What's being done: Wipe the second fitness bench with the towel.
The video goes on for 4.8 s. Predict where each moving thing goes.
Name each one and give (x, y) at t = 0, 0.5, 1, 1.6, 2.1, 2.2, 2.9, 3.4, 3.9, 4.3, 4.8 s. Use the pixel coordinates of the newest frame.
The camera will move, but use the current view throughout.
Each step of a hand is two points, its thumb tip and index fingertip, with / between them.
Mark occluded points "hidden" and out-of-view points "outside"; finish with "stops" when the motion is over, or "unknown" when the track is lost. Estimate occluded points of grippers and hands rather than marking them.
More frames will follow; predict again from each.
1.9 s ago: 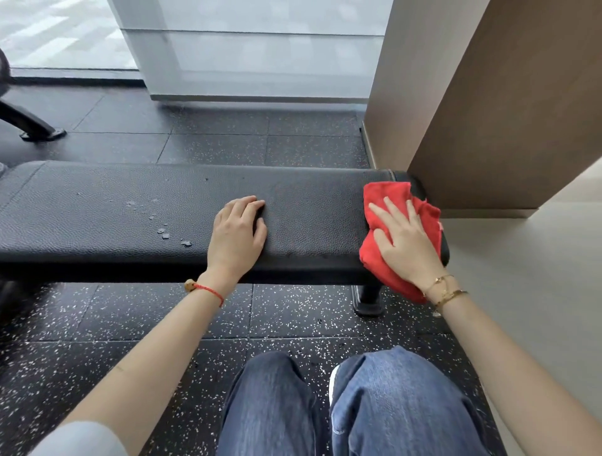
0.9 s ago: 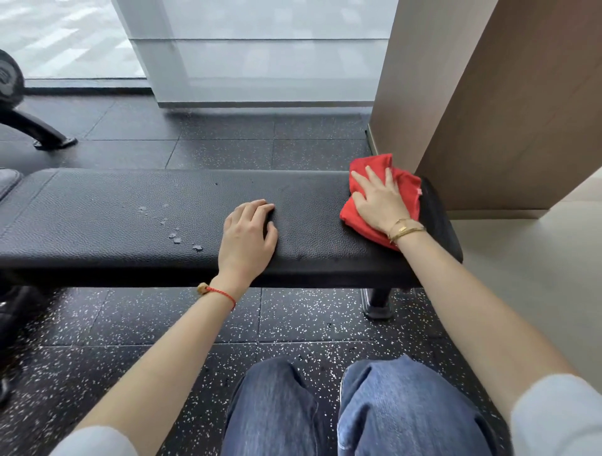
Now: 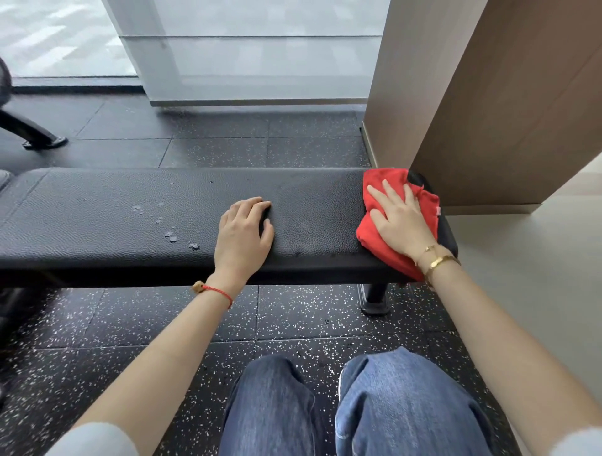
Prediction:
red towel: (399, 222) (330, 230) (314, 233) (316, 224) (334, 202) (341, 219) (421, 240) (352, 204) (314, 189) (294, 187) (264, 192)
left hand: (266, 221)/(264, 205) (263, 222)/(264, 206) (264, 222)/(265, 206) (263, 221)/(265, 206) (262, 221)/(264, 205) (262, 221)/(264, 205) (262, 221)/(264, 204) (262, 220)/(265, 206) (263, 221)/(265, 206) (251, 214)/(256, 195) (131, 196)/(132, 178)
right hand: (375, 208)/(370, 185) (304, 230)/(298, 202) (287, 238)/(283, 208) (293, 223)/(283, 196) (310, 201)/(303, 177) (317, 216)/(308, 191) (404, 228)/(399, 202) (327, 201)/(320, 177) (291, 188)/(280, 167) (272, 185)/(257, 164) (238, 193)/(223, 169)

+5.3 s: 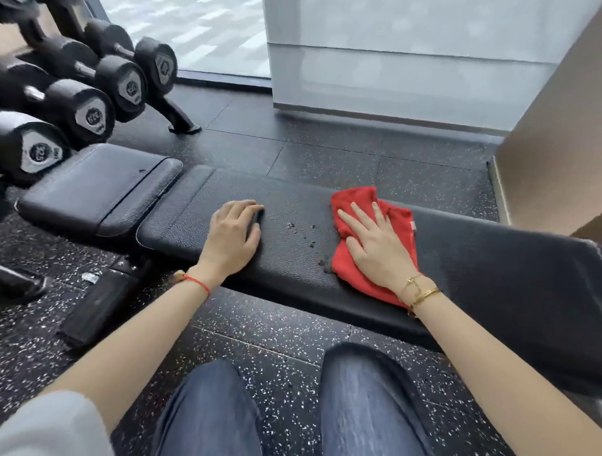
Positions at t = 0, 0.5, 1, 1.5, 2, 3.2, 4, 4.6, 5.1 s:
red towel: (374, 244) (318, 242) (303, 229) (369, 242) (446, 271) (471, 308) (580, 332) (529, 263) (528, 275)
left hand: (255, 224)/(258, 208) (253, 228)/(258, 211) (250, 228)/(257, 211) (250, 228)/(257, 210) (252, 228)/(256, 209) (370, 250)/(379, 231) (393, 254)/(400, 236) (393, 254)/(399, 236) (329, 241)/(338, 225)
right hand: (349, 235)/(342, 207) (296, 234)/(292, 207) (278, 222)/(278, 197) (344, 227)/(351, 203) (423, 248)/(431, 224) (449, 284)/(450, 254) (555, 301)/(569, 277) (504, 241)/(507, 219) (507, 250)/(511, 229)

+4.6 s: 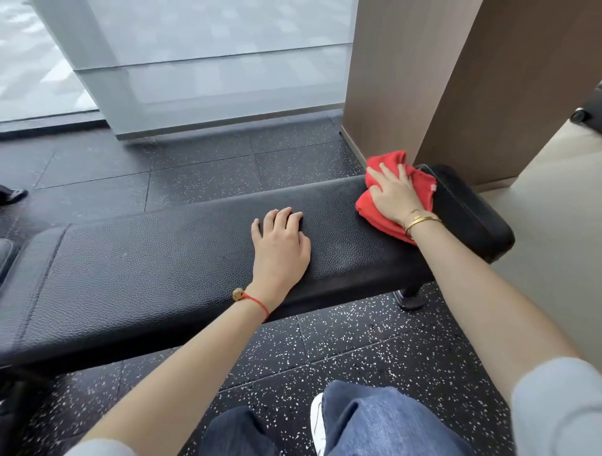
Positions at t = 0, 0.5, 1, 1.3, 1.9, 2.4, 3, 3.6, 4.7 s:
red towel: (396, 196) (399, 205) (269, 257) (291, 230) (221, 279) (138, 261) (145, 244) (130, 245) outside
left hand: (299, 234)/(297, 215) (237, 248)/(238, 229) (139, 275)/(139, 255) (87, 287)/(86, 268) (65, 294)/(67, 273) (64, 293)/(68, 271) (60, 293)/(68, 267) (57, 297)/(62, 268) outside
right hand: (374, 186)/(369, 168) (379, 192)/(375, 175) (247, 258)/(227, 234) (263, 223)/(257, 200) (192, 278)/(174, 253) (102, 269)/(86, 244) (109, 251)/(93, 227) (93, 248)/(83, 223) outside

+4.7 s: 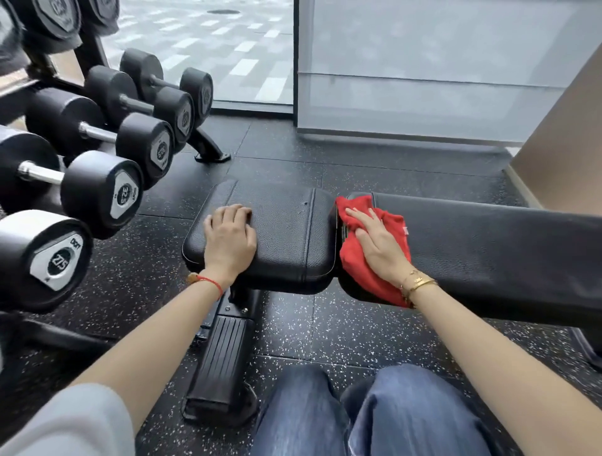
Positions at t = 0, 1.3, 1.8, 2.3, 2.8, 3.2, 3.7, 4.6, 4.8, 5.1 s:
red towel: (374, 248) (303, 239) (240, 224) (280, 204) (304, 240) (312, 230) (315, 217) (419, 235) (399, 237) (393, 243)
left hand: (248, 228)/(248, 215) (243, 226)/(246, 212) (192, 230)/(196, 211) (200, 227)/(207, 212) (236, 225)/(241, 208) (262, 224)/(265, 212) (263, 227)/(265, 212) (280, 217)/(281, 206) (325, 220)/(328, 208) (331, 231)/(331, 220)
right hand: (361, 228)/(349, 209) (283, 239)/(267, 216) (218, 228)/(204, 206) (257, 198)/(252, 180) (284, 234)/(275, 211) (294, 221)/(286, 199) (296, 208)/(289, 187) (411, 220)/(410, 197) (380, 227)/(380, 204) (377, 237)/(369, 212)

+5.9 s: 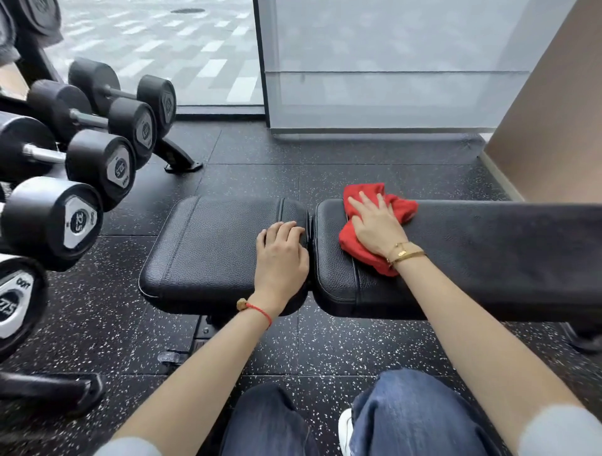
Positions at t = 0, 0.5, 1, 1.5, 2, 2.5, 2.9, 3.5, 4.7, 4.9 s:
red towel: (375, 227) (421, 232) (410, 259) (382, 260) (382, 260) (489, 251) (464, 249) (499, 230) (582, 272) outside
left hand: (299, 247)/(300, 234) (299, 248)/(300, 234) (299, 248)/(300, 234) (300, 249)/(301, 234) (301, 244)/(301, 229) (393, 248)/(390, 231) (412, 254)/(408, 239) (411, 255)/(412, 239) (454, 243)/(446, 228) (488, 244)/(481, 228)
right hand: (356, 215)/(353, 195) (405, 220)/(403, 201) (399, 250)/(387, 227) (362, 253)/(353, 229) (364, 250)/(354, 226) (472, 240)/(461, 218) (445, 239)/(433, 217) (479, 219)/(469, 200) (562, 260)/(544, 237) (589, 230)/(577, 212)

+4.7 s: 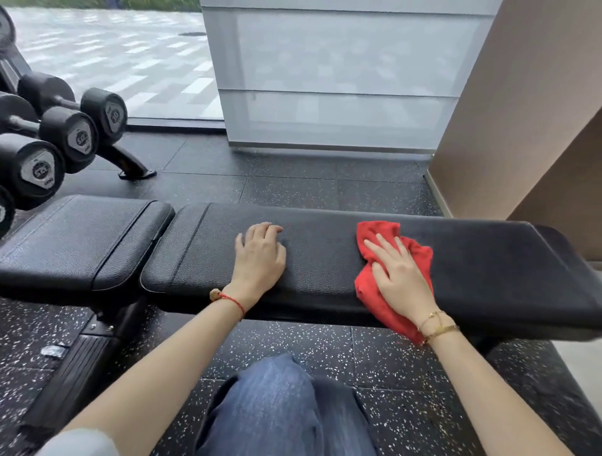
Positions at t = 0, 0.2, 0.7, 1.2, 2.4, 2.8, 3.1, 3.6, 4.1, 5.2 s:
red towel: (394, 276) (434, 255) (444, 279) (436, 266) (568, 298) (521, 252) (489, 279) (480, 263) (343, 264) (439, 259)
left hand: (277, 244)/(279, 230) (311, 246)/(313, 231) (356, 245)/(358, 230) (376, 249)/(374, 235) (416, 257)/(413, 242) (416, 257)/(413, 242) (416, 257)/(414, 243) (399, 247)/(403, 232) (290, 248)/(294, 235) (282, 255)/(287, 238)
right hand: (377, 264)/(368, 242) (417, 238)/(415, 221) (429, 264)/(419, 243) (417, 252)/(408, 232) (555, 276)/(557, 258) (504, 234)/(500, 220) (470, 262)/(459, 243) (463, 243)/(459, 226) (322, 256)/(313, 235) (421, 241)/(418, 224)

